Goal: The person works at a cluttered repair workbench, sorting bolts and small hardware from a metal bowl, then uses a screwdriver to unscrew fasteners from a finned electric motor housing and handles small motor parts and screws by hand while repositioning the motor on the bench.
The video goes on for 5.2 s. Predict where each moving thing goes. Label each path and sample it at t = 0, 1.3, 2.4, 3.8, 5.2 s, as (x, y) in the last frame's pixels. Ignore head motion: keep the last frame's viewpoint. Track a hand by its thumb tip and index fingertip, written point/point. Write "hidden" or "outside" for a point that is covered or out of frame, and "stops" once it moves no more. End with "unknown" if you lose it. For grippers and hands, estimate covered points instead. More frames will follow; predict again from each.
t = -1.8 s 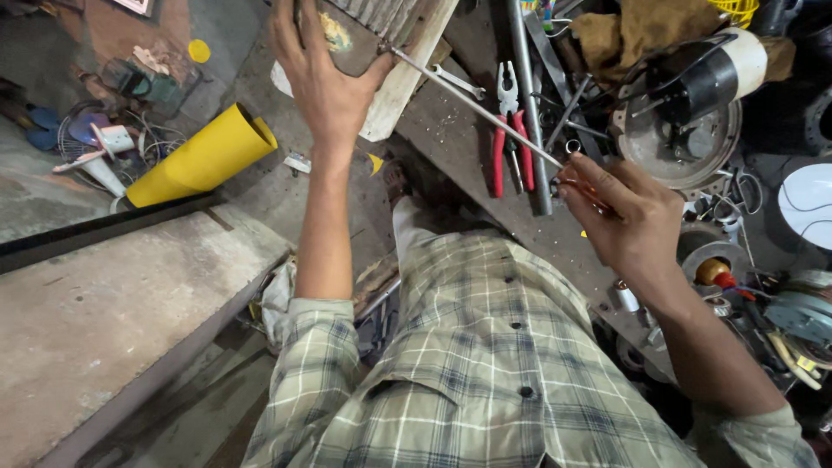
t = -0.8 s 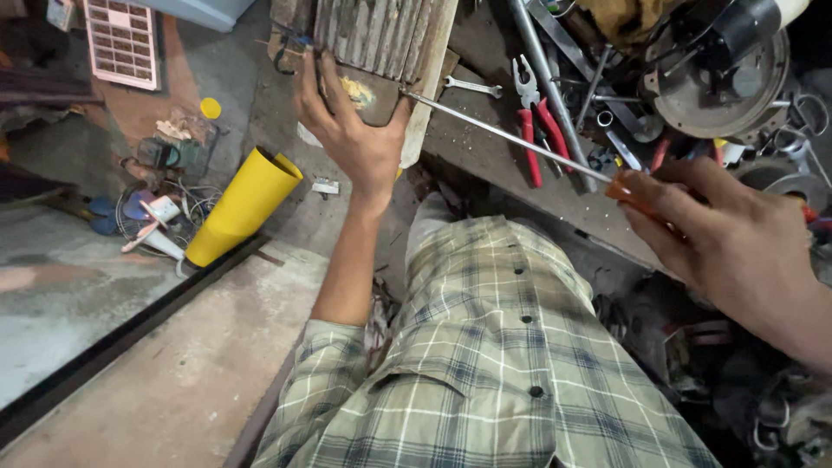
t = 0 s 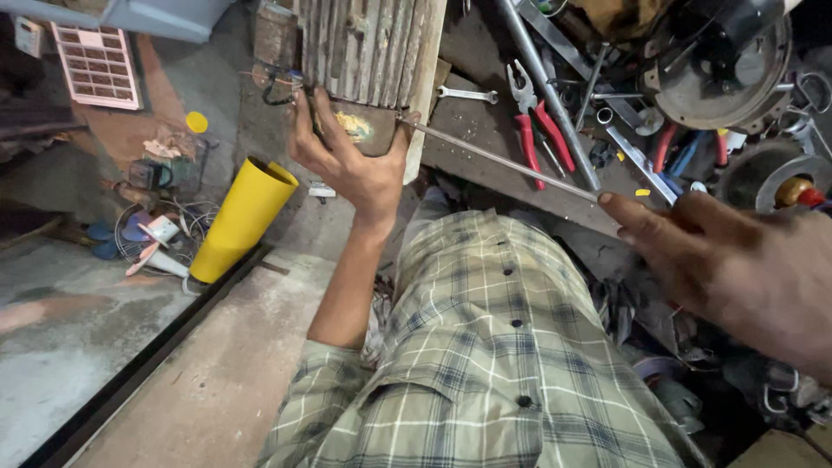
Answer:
long screwdriver with orange-red handle: (572, 190) (589, 180) (590, 188) (591, 182) (581, 174)
right hand: (655, 260)/(617, 210) (654, 217)/(643, 191) (656, 237)/(645, 191) (644, 215)/(633, 181) (643, 230)/(610, 188)

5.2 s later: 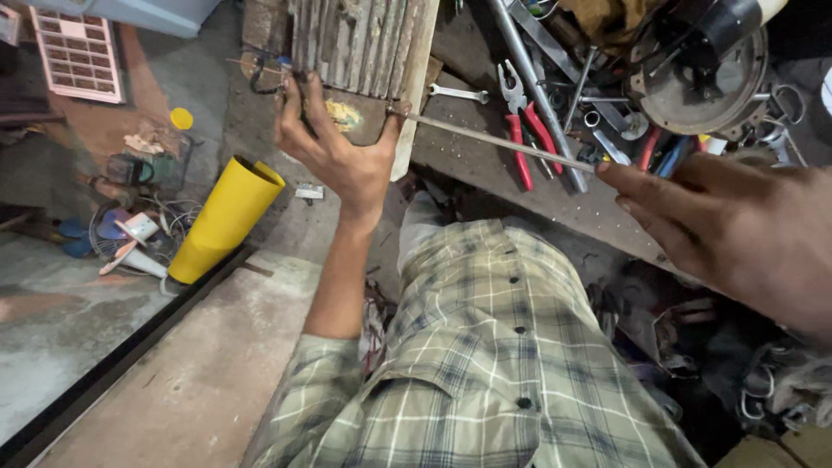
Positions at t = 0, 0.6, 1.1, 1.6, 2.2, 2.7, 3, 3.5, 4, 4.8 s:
long screwdriver with orange-red handle: (572, 164) (572, 168) (565, 169) (575, 171) (580, 187) (588, 177) (602, 170) (578, 155) (566, 165) (501, 157)
finned electric pump motor: (351, 49) (350, 48) (350, 53) (350, 60) (355, 58) (363, 51) (371, 41) (380, 22) (380, 31) (402, 28)
small metal screw: (393, 110) (391, 110) (393, 108) (392, 115) (403, 122) (403, 116) (415, 110) (423, 102) (422, 107) hidden
left hand: (397, 106)/(314, 77) (393, 107)/(313, 78) (397, 109)/(313, 78) (398, 115)/(313, 86) (393, 113)/(391, 102) (395, 120)/(402, 109) (411, 114)/(416, 104) (418, 109)/(422, 100) (418, 114)/(421, 103) (428, 117)/(424, 113)
right hand: (633, 219)/(600, 178) (635, 212)/(604, 173) (629, 223)/(595, 191) (627, 222)/(608, 178) (607, 218)/(611, 169) (623, 220)/(636, 154) (640, 192)/(649, 169) (603, 186)/(621, 166) (593, 182)/(605, 185) (504, 167)/(510, 162)

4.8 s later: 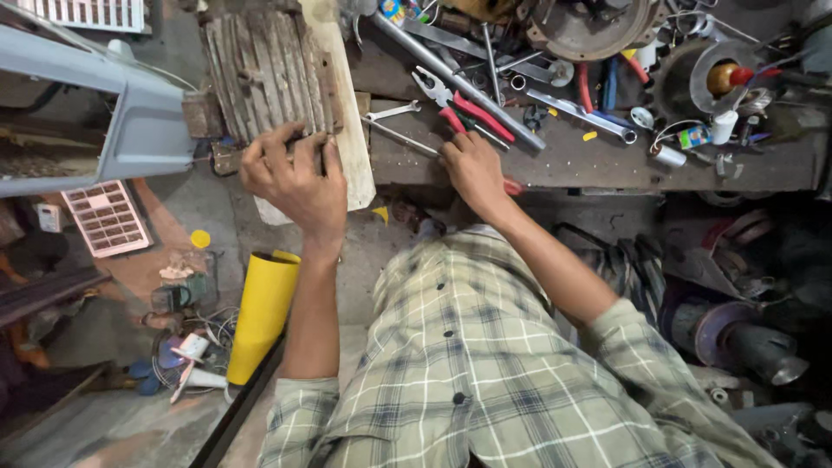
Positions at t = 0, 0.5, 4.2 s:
long screwdriver with orange-red handle: (435, 155) (448, 147) (432, 114)
finned electric pump motor: (269, 81) (272, 79) (211, 18)
left hand: (331, 143)/(322, 141) (330, 151)/(327, 140) outside
right hand: (442, 162)/(446, 156) (469, 161)/(454, 139) outside

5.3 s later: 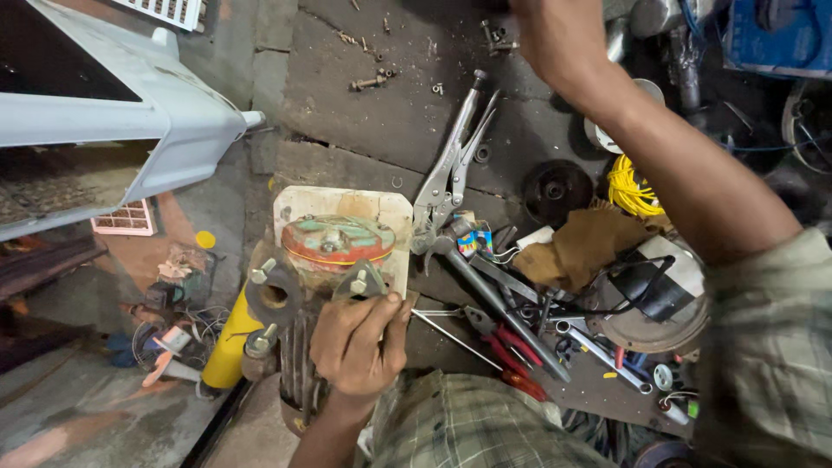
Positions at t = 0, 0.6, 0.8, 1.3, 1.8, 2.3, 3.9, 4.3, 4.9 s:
left hand: (403, 297)/(393, 297) (393, 308)/(383, 308) (391, 307)/(381, 306) (391, 310)/(381, 308) (392, 310)/(381, 307) (399, 313)/(386, 311) (390, 319)/(380, 317) stops
right hand: (539, 9)/(527, 6) (505, 12)/outside outside (533, 10)/outside outside (551, 8)/(541, 5) outside outside outside

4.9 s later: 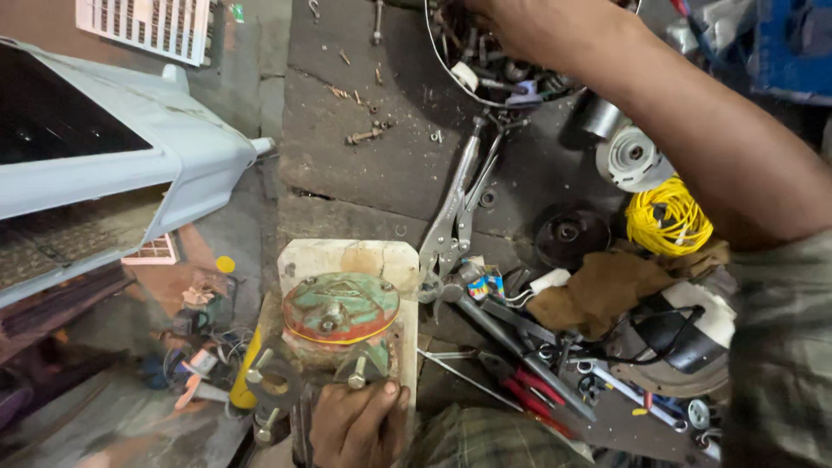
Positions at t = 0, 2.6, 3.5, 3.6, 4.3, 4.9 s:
left hand: (403, 383)/(390, 389) (397, 379)/(385, 384) outside outside outside outside
right hand: (495, 20)/(485, 4) (534, 2)/outside outside/(533, 467) outside outside outside

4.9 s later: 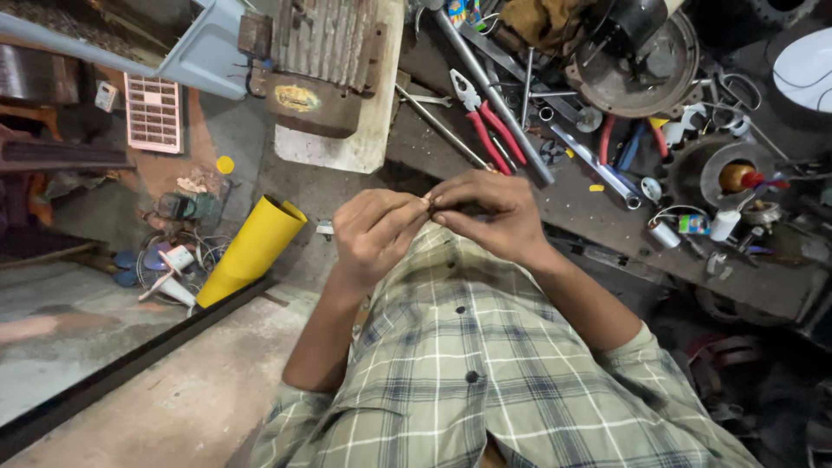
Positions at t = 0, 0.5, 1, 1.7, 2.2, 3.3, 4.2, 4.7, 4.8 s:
finned electric pump motor: (322, 42) (322, 42) (315, 70) (317, 78) (314, 77) (315, 73) stops
small metal screw: (426, 204) (425, 172) hidden hidden hidden hidden hidden hidden hidden
small dark screw: (432, 207) (429, 176) (349, 96) (348, 105) (345, 98) hidden hidden (346, 98) (346, 98)
left hand: (428, 208)/(422, 200) (425, 181)/(419, 174) (362, 133)/(282, 93) (359, 132)/(283, 98) (361, 115)/(281, 91) (364, 107)/(283, 89) (353, 99)/(286, 84) (361, 108)/(292, 89) (357, 104)/(292, 90)
right hand: (439, 217)/(438, 204) (440, 180)/(434, 168) (363, 102)/(358, 89) (354, 103)/(351, 90) (351, 101)/(349, 88) (354, 102)/(345, 86) (348, 105)/(361, 96) (370, 111)/(375, 128) (448, 109)/(459, 123)

